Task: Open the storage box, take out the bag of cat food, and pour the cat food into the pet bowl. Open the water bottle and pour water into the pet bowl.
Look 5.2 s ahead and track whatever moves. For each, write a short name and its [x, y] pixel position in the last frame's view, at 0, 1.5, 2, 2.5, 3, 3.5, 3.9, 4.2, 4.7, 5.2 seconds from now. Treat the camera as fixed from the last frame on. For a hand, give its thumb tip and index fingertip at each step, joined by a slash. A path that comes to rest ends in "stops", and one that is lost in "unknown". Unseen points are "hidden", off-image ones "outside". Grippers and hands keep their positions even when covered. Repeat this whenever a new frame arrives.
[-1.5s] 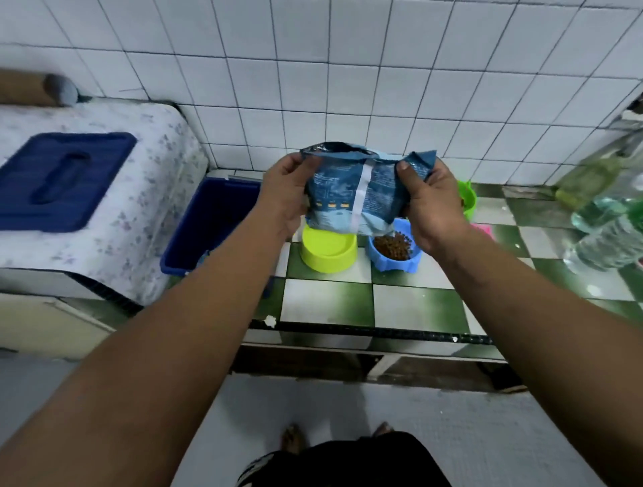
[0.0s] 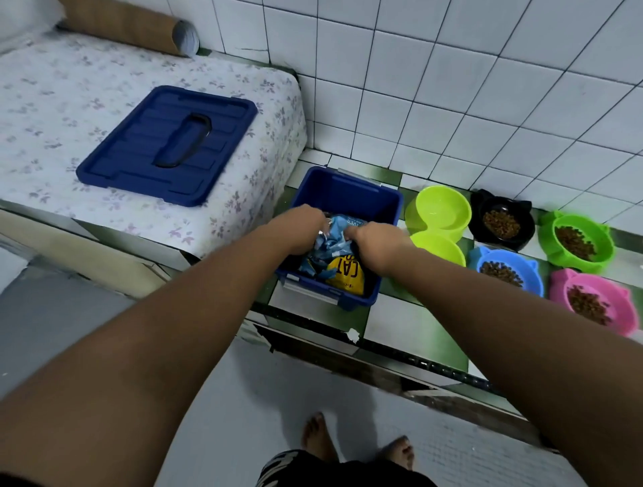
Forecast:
left hand: [309, 240]/[326, 236] [563, 270]/[570, 247] outside outside outside outside outside outside outside outside
right hand: [359, 239]/[347, 232] [631, 277]/[631, 277] outside outside outside outside outside outside outside outside

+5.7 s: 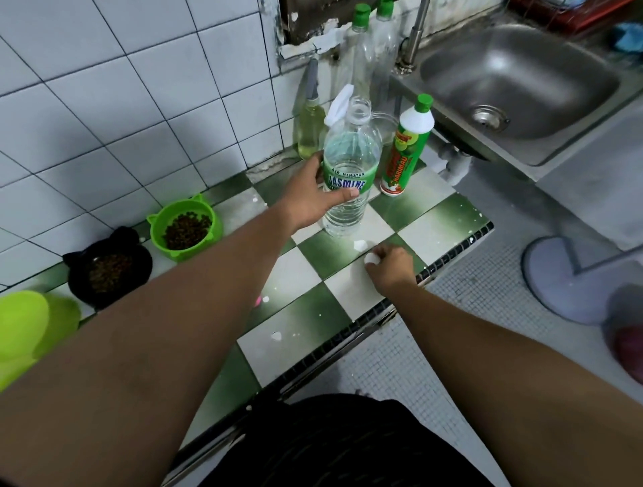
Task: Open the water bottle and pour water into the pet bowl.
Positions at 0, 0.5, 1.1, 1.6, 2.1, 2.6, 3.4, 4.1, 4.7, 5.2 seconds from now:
clear water bottle with green label: [350, 173] [351, 169] [328, 167] [154, 193] outside [40, 258] [68, 264] [67, 266] [67, 272] [53, 265]
white bottle cap: [372, 259] [361, 246] hidden hidden hidden hidden hidden hidden hidden hidden
left hand: [359, 193]/[333, 158] [376, 192]/[328, 138] [353, 168]/[307, 142] [186, 186]/[129, 166] [8, 249]/outside [49, 250]/[27, 260] [64, 257]/[72, 264] [60, 260]/[82, 267] [58, 266]/[80, 273] [38, 251]/[41, 265]
right hand: [371, 259]/[375, 254] [361, 252]/[377, 234] [337, 234]/[358, 204] [201, 273]/[219, 216] [88, 311]/[86, 249] [142, 273]/[119, 219] [156, 262]/[114, 215] [156, 256]/[106, 217] [157, 263]/[107, 222] [149, 276]/[120, 228]

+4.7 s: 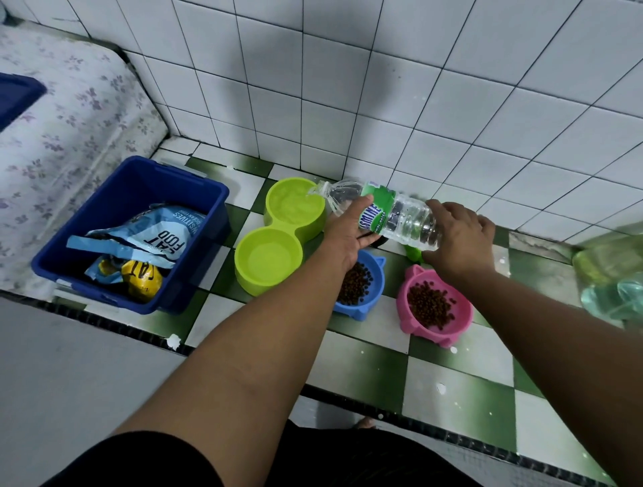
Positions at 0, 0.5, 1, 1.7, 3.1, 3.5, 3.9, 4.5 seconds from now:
clear water bottle with green label: [382, 212] [390, 205] [388, 219] [367, 269] [369, 279] [367, 280] [364, 283] [376, 257]
left hand: [373, 200]/[362, 209] [393, 190]/[365, 191] [388, 204]/[354, 201] [358, 258]/[344, 255] [355, 270]/[351, 271] [351, 271]/[348, 273] [347, 272]/[343, 273] [372, 244]/[341, 235]
right hand: [424, 254]/[430, 201] [414, 259]/[434, 212] [411, 277]/[436, 226] [407, 325]/[424, 273] [416, 326]/[429, 276] [419, 327]/[425, 273] [415, 332]/[421, 279] [396, 319]/[427, 274]

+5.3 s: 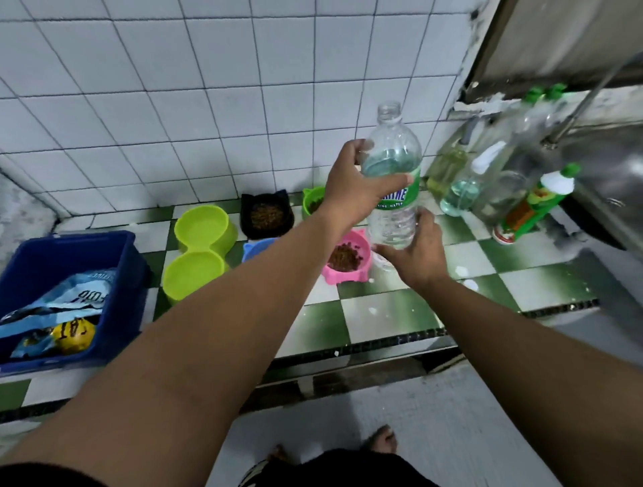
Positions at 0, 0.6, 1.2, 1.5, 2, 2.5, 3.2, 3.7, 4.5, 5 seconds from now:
clear water bottle with green label: [392, 179] [485, 204] [499, 213] stops
white bottle cap: [470, 285] [470, 285] [470, 285] [470, 285] [473, 286] [541, 252] [558, 161] [544, 161] stops
left hand: [411, 179]/[374, 149] [522, 202]/[490, 161] [533, 217]/[510, 175] [530, 221]/[504, 192] [518, 227]/[501, 192] [518, 227]/[494, 193] [521, 227]/[497, 196] [518, 226]/[495, 195] [512, 229]/[494, 199] [519, 227]/[496, 199]
right hand: [373, 248]/[411, 213] [477, 243]/[491, 228] [502, 241]/[514, 231] [495, 251]/[509, 241] [472, 293]/[475, 277] [537, 252]/[545, 244] [560, 165]/[562, 151] [544, 166]/[543, 149] stops

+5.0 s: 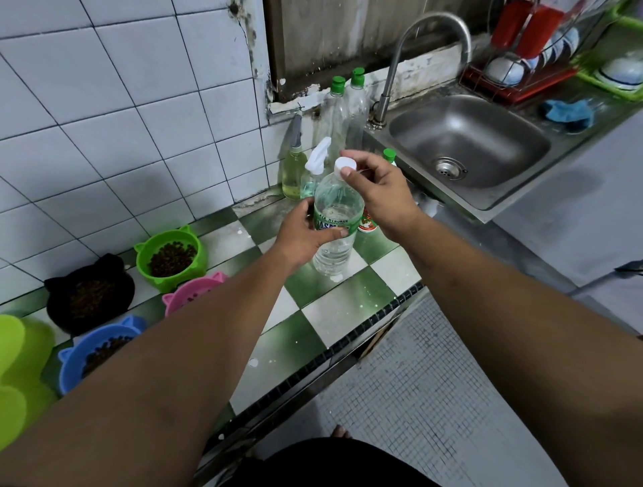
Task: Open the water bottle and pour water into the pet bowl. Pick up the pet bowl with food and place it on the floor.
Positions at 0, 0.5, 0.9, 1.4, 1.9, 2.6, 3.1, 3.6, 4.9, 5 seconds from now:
blue cat-ear pet bowl: [100, 351] [100, 351] [100, 351] [100, 351] [100, 351] [113, 363] [131, 360] [133, 366] outside hidden
pink cat-ear pet bowl: [194, 292] [194, 292] [194, 292] [194, 292] [194, 292] [203, 312] [205, 317] [208, 319] outside outside
left hand: [350, 234]/[328, 206] [352, 230]/[330, 203] [349, 232]/[316, 198] [228, 263]/[217, 253] [86, 378]/[84, 370] [86, 378]/[77, 385] [89, 383]/[86, 380] [80, 381]/[77, 370] unknown
right hand: [342, 171]/[342, 156] [336, 164]/[350, 159] [332, 174]/[349, 151] [238, 263]/[234, 231] [186, 330]/[197, 307] [215, 309]/[239, 298] [231, 305]/[233, 294] [225, 301]/[227, 282] outside outside

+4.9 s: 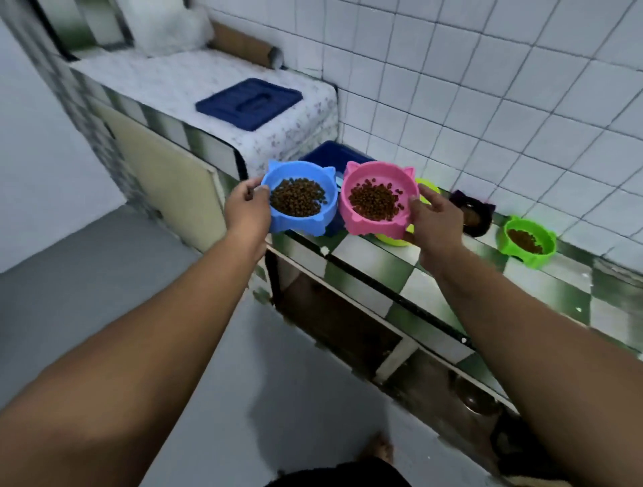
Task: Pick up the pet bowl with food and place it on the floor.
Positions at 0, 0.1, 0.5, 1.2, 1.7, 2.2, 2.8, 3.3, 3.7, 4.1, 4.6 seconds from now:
blue cat-ear pet bowl: [298, 197] [246, 203] [59, 243] outside outside outside [36, 236] [42, 241] [42, 240] [16, 216] [16, 216]
pink cat-ear pet bowl: [378, 200] [335, 198] [175, 206] [60, 173] [17, 153] [27, 173] [80, 232] [84, 239] [84, 239] [64, 226] [64, 226]
left hand: [264, 185]/[267, 180] [213, 194]/[215, 189] [39, 249]/[37, 240] outside outside outside [39, 259]/[36, 257] [45, 261]/[43, 263] [45, 261]/[41, 264] [43, 239]/[41, 240] outside
right hand: [410, 199]/[414, 186] [366, 195]/[367, 182] [206, 199]/[198, 185] [82, 162]/[85, 153] [37, 146]/[38, 139] [42, 166]/[44, 162] [91, 227]/[90, 223] [95, 234]/[95, 230] [98, 232]/[98, 229] [76, 221]/[76, 218] [21, 175]/[20, 172]

